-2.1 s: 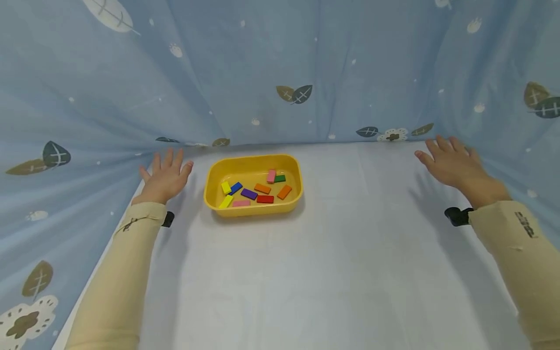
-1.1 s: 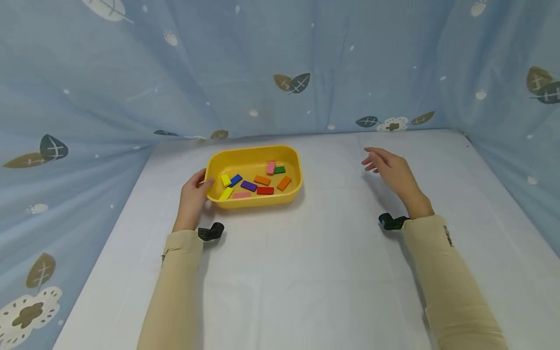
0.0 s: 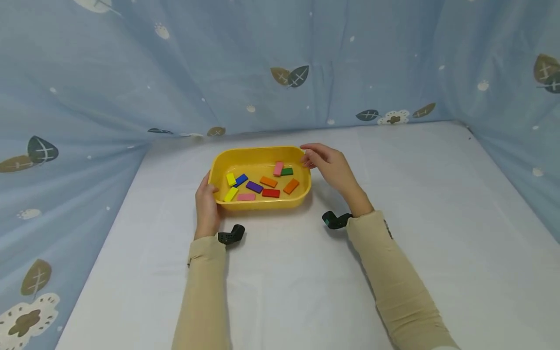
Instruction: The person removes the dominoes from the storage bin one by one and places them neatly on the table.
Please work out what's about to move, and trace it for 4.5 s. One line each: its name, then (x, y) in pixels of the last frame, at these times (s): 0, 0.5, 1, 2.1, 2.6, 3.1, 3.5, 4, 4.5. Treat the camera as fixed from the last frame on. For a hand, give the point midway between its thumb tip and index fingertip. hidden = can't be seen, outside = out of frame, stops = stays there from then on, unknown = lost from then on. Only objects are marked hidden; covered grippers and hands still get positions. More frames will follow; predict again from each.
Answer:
red domino: (270, 193) (270, 193) (264, 191) hidden hidden hidden (272, 194) (279, 180) (287, 165)
right hand: (303, 150) (276, 171) (264, 188) (270, 205) (266, 204) (265, 207) (266, 199) (270, 179) (283, 166)

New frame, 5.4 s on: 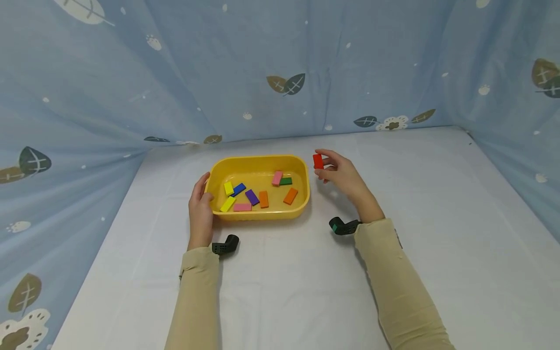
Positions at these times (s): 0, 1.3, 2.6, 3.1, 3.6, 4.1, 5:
red domino: (318, 161) (323, 179) stops
right hand: (314, 160) (323, 180) (322, 166) (304, 164) (286, 178) (279, 198) (287, 206)

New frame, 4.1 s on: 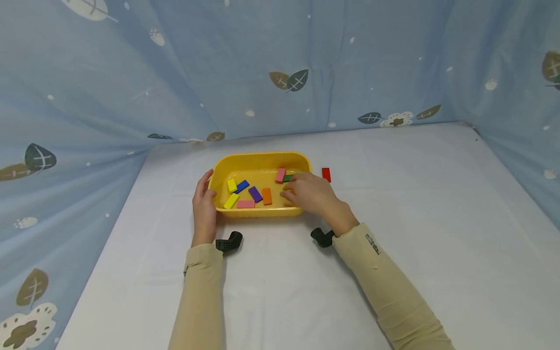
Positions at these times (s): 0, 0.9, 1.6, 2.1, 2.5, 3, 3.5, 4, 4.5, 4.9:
orange domino: hidden hidden hidden (280, 206) (283, 200) (292, 177) (300, 165) (308, 161) (316, 167) (326, 158)
right hand: (282, 195) (290, 203) (290, 209) (287, 209) (287, 198) (295, 178) (303, 165) (311, 161) (314, 164) (324, 155)

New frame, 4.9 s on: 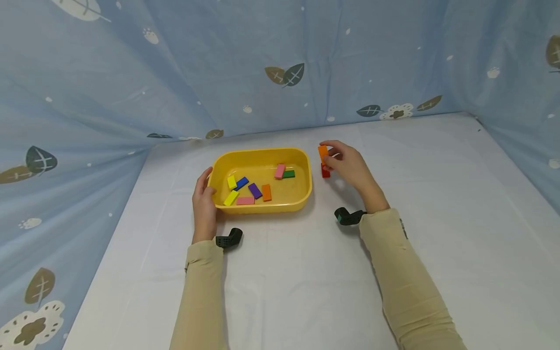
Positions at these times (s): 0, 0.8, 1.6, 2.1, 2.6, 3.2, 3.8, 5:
orange domino: (324, 154) (339, 163) (338, 167) (335, 168) stops
right hand: (322, 150) (338, 158) (342, 167) (337, 169) stops

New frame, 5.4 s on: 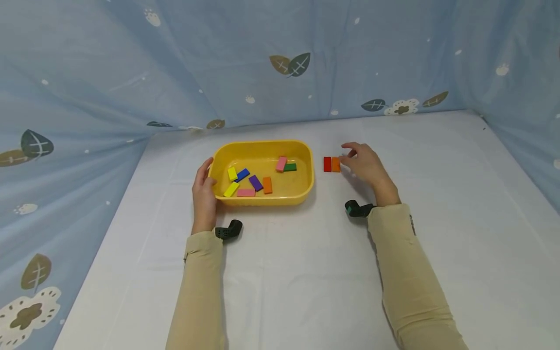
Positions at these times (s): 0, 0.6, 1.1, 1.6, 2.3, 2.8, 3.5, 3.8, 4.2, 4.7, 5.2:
pink domino: (282, 163) (282, 163) (282, 163) (282, 163) (279, 169) (279, 170) (277, 175) (279, 174) (278, 170) (302, 143) (335, 144)
right hand: (341, 152) (324, 139) (294, 150) (286, 162) (275, 173) (276, 177) (278, 180) (276, 170) (278, 171) (300, 141) (335, 137)

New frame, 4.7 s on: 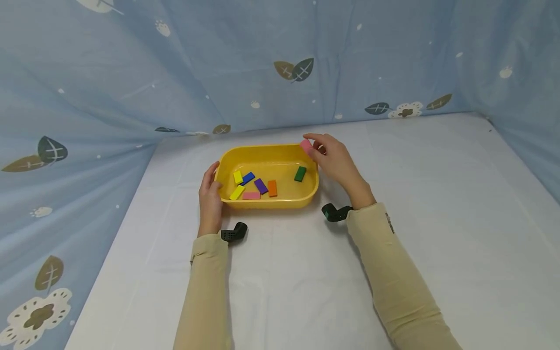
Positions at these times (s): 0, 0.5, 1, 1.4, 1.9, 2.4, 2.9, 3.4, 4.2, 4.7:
pink domino: (306, 146) (339, 147) (353, 160) (354, 164) (353, 164) (351, 167) stops
right hand: (304, 144) (339, 139) (356, 152) (357, 158) (357, 166) (353, 168) (353, 168) (354, 156) (311, 146) (295, 160)

